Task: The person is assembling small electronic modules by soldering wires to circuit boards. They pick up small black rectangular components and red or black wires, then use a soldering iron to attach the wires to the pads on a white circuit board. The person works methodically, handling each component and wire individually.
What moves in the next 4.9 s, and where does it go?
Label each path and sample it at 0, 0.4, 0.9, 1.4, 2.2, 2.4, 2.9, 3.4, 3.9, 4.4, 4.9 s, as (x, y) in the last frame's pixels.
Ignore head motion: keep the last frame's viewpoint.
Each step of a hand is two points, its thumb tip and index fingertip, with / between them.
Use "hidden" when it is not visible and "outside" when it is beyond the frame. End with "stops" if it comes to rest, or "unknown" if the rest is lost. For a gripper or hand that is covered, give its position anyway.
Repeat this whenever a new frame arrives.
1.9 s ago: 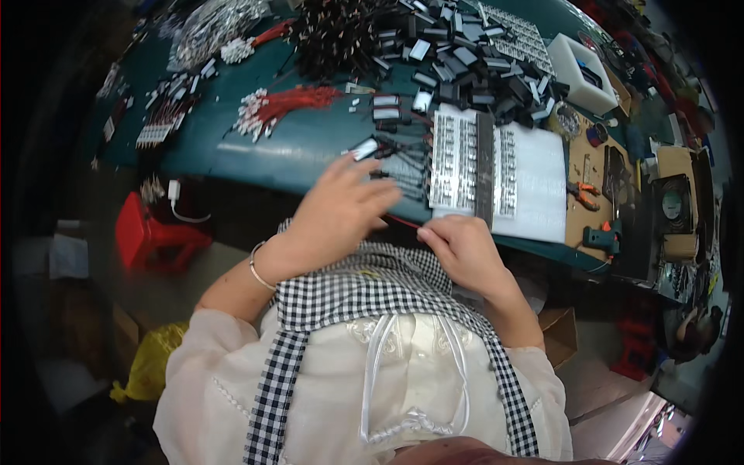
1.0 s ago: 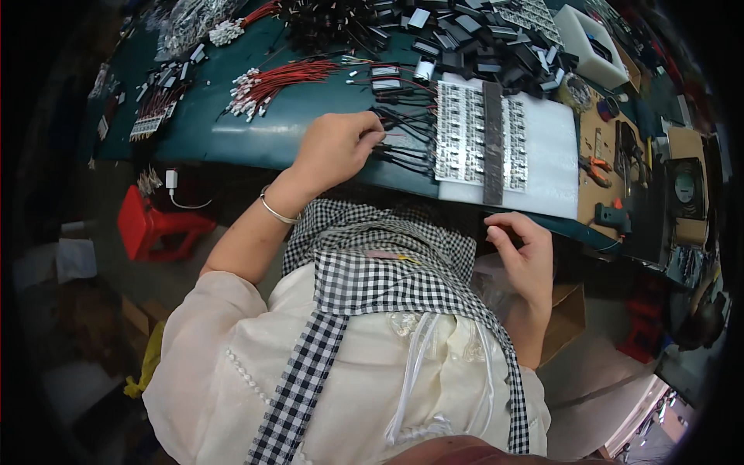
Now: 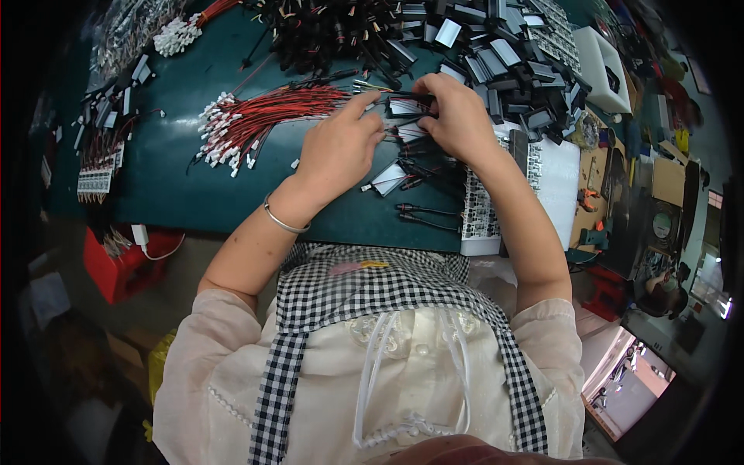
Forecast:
black rectangular housing: (428, 102) (449, 107) (447, 107) (425, 75) hidden hidden hidden hidden hidden hidden hidden
black rectangular housing: hidden hidden hidden (497, 85) (461, 192) (462, 204) (473, 222) (476, 222) (477, 226) (462, 217) (383, 191)
red and black wire with white plug: hidden hidden (404, 123) (439, 129) (429, 175) (434, 179) (450, 200) (461, 210) (463, 209) (455, 205) (406, 182)
left hand: (378, 135)/(375, 130) (379, 131)/(376, 124) (378, 123)/(381, 120) (405, 132)/(402, 128) (421, 176)/(418, 172) (422, 180)/(421, 176) (438, 202)/(435, 199) (446, 210)/(444, 207) (449, 209)/(447, 206) (454, 214)/(452, 198) (369, 184)/(365, 176)
right hand: (424, 119)/(421, 95) (457, 92)/(449, 81) (452, 98)/(457, 90) (477, 83)/(503, 54) (455, 183)/(454, 149) (452, 202)/(466, 156) (460, 215)/(472, 182) (468, 218)/(479, 202) (466, 216)/(474, 203) (455, 209)/(461, 197) (511, 162)/(506, 147)

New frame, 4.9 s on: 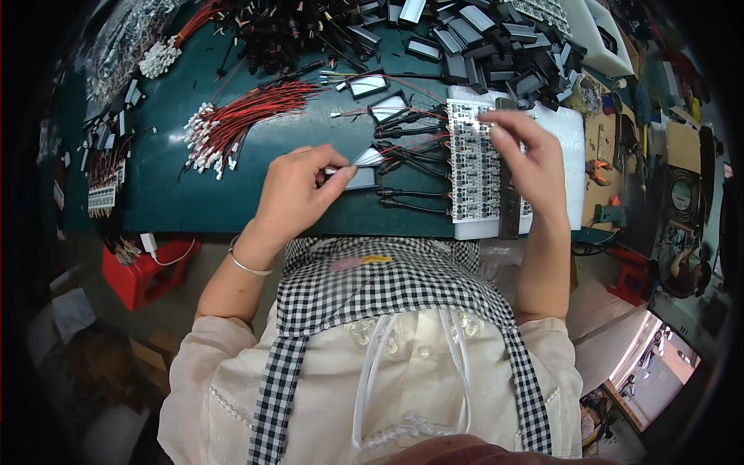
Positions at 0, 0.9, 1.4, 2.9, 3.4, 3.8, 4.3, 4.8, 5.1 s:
black rectangular housing: (360, 178) (345, 190) stops
black rectangular housing: hidden (484, 118) (442, 220) (437, 197) (440, 195) (444, 197) (445, 198) (439, 208) (422, 210)
red and black wire with white plug: (384, 166) (366, 176) stops
red and black wire with white plug: hidden hidden (314, 172) (413, 178) (413, 179) (412, 182) (410, 179) (419, 192) (418, 191)
left hand: (347, 172)/(343, 165) (239, 74)/(226, 73) (284, 166)/(280, 166) (411, 178)/(407, 176) (404, 182)/(403, 178) (402, 180)/(397, 179) (403, 178)/(396, 181) (420, 189)/(421, 167) (409, 182)/(413, 178)
right hand: (499, 133)/(490, 117) (492, 116)/(488, 82) (438, 251)/(426, 201) (424, 216)/(430, 173) (423, 212)/(432, 170) (426, 214)/(437, 176) (426, 218)/(439, 179) (417, 214)/(427, 185) (436, 192)/(440, 185)

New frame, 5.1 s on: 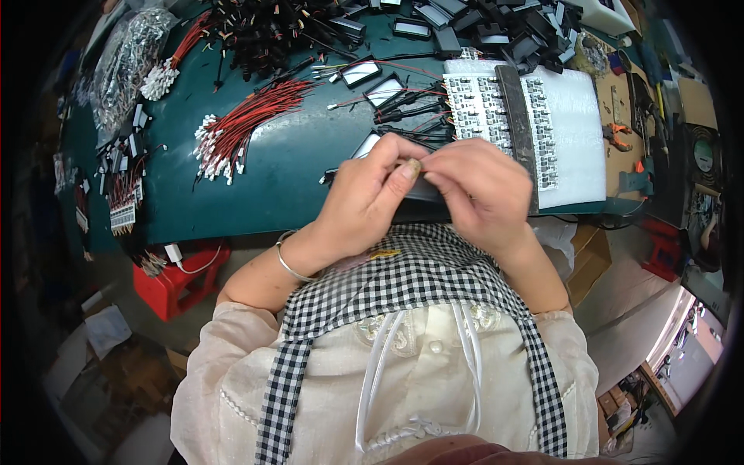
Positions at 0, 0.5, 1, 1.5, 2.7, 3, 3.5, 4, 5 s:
black rectangular housing: (424, 189) (361, 144) (351, 137) stops
black rectangular housing: hidden hidden hidden (490, 10) (475, 126) (460, 135) (500, 127) (493, 152) (468, 149)
red and black wire with white plug: (420, 171) (380, 133) (360, 118) stops
red and black wire with white plug: hidden hidden hidden (208, 127) (278, 166) (275, 159) (300, 188) (319, 175) (299, 165)
left hand: (408, 162)/(414, 159) (347, 131)/(343, 133) (236, 114)/(225, 101) (195, 121)/(191, 119) (243, 196)/(233, 184) (241, 190)/(232, 188) (276, 197)/(268, 185) (311, 179)/(306, 149) (302, 172)/(291, 160)
right hand: (437, 169)/(438, 161) (494, 67)/(492, 43) (481, 36)/(488, 26) (491, 19)/(500, 11) (463, 142)/(473, 127) (433, 157)/(431, 96) (490, 109)/(496, 91) (472, 174)/(472, 107) (437, 174)/(440, 119)

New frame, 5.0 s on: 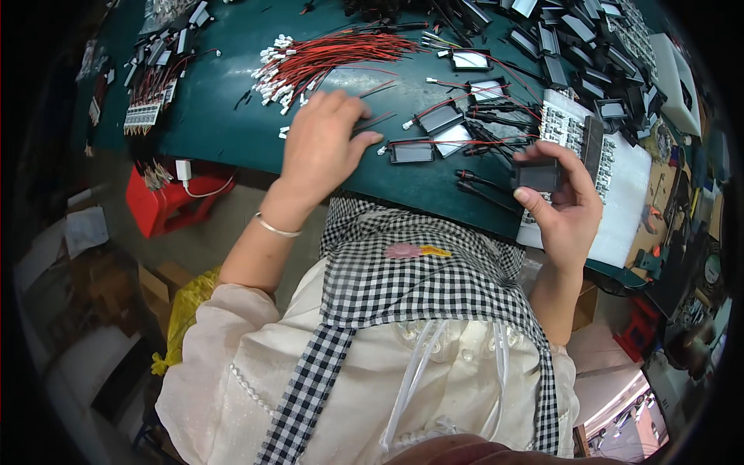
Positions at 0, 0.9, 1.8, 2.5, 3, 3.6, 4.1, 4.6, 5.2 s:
black rectangular housing: (538, 177) (520, 175) (517, 176) (454, 148) (424, 97) stops
black rectangular housing: hidden hidden hidden hidden (561, 72) (559, 181) (550, 192) (556, 199) (561, 214)
red and black wire with white plug: (370, 123) (480, 162) (483, 162) (466, 140) hidden hidden (425, 95) stops
red and black wire with white plug: (360, 95) (360, 95) (360, 95) (360, 95) (360, 95) (446, 125) (539, 185) (540, 192) (546, 212)
left hand: (369, 132)/(364, 115) (482, 160)/(478, 163) (495, 171)/(504, 159) (492, 152)/(507, 146) (516, 125)/(521, 102) (431, 125)/(434, 121) (507, 179)/(508, 175) (503, 185)/(507, 181) (519, 201)/(513, 201)
right hand: (515, 191)/(538, 143) (532, 198)/(530, 146) (521, 203)/(526, 151) (469, 192)/(481, 138) (556, 78)/(572, 61) (567, 204)/(565, 147) (558, 215)/(557, 157) (553, 223)/(566, 169) (555, 234)/(572, 181)

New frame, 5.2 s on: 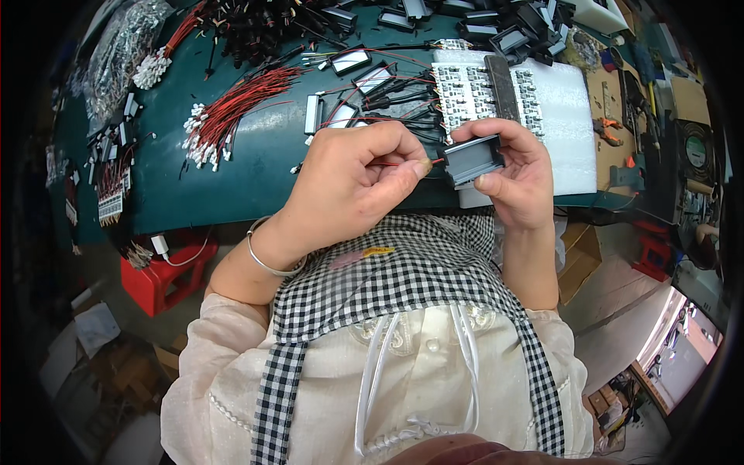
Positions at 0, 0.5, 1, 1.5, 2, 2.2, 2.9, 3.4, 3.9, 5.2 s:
green soldering gun: (627, 177) (627, 177) (627, 177) (627, 177) (624, 177) (631, 183) (621, 211) (571, 202) (551, 189) (545, 177)
black rectangular housing: (474, 160) (446, 164) (372, 212) (298, 116) (330, 97) (342, 91) (377, 74) (366, 72) stops
red and black wire with white plug: (430, 164) (420, 153) (360, 170) hidden hidden hidden hidden (421, 117) stops
left hand: (418, 166)/(412, 169) (415, 162)/(418, 122) (365, 163)/(377, 153) (283, 109)/(292, 94) (439, 71)/(430, 66) (422, 103)/(411, 98) (430, 118)/(418, 118) stops
right hand: (475, 183)/(472, 124) (451, 192)/(447, 127) (387, 227)/(376, 177) (540, 166)/(550, 141) (625, 159)/(633, 187) (633, 172)/(630, 177) (585, 251)/(589, 205) (546, 244)/(544, 213) (522, 228)/(529, 203) (517, 221)/(525, 208)

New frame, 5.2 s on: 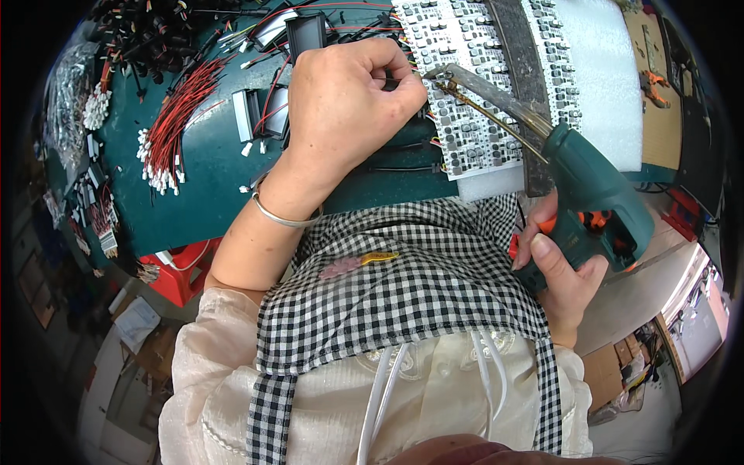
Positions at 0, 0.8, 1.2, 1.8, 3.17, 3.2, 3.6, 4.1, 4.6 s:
green soldering gun: (581, 174) (634, 192) (606, 191) (583, 173) (646, 191) (649, 196) (652, 197) (649, 189) (650, 208)
black rectangular housing: (248, 115) (248, 115) (248, 115) (248, 115) (248, 115) (248, 115) (248, 115) (248, 147) (252, 193)
black rectangular housing: (306, 35) (308, 34) (304, 35) (304, 33) (265, 97) (267, 92) (284, 95) (284, 95) hidden
red and black wire with white plug: (270, 95) (270, 95) (270, 95) (270, 95) hidden hidden (260, 117) (265, 125) (285, 95)
red and black wire with white plug: (393, 79) (391, 79) (382, 83) (384, 77) (356, 84) stops
left hand: (406, 76)/(395, 78) (408, 78)/(397, 77) (412, 80)/(405, 76) (407, 81)/(400, 77) (240, 47)/(244, 28) (222, 48)/(221, 30) (255, 122)/(253, 88) (253, 135)/(245, 126) (271, 92)/(285, 89)
right hand: (534, 232)/(549, 201) (612, 256)/(584, 185) (575, 263)/(574, 196) (556, 234)/(553, 196) (626, 253)/(603, 178) (625, 253)/(603, 178) (623, 256)/(606, 179) (621, 247)/(603, 173) (620, 265)/(603, 186)

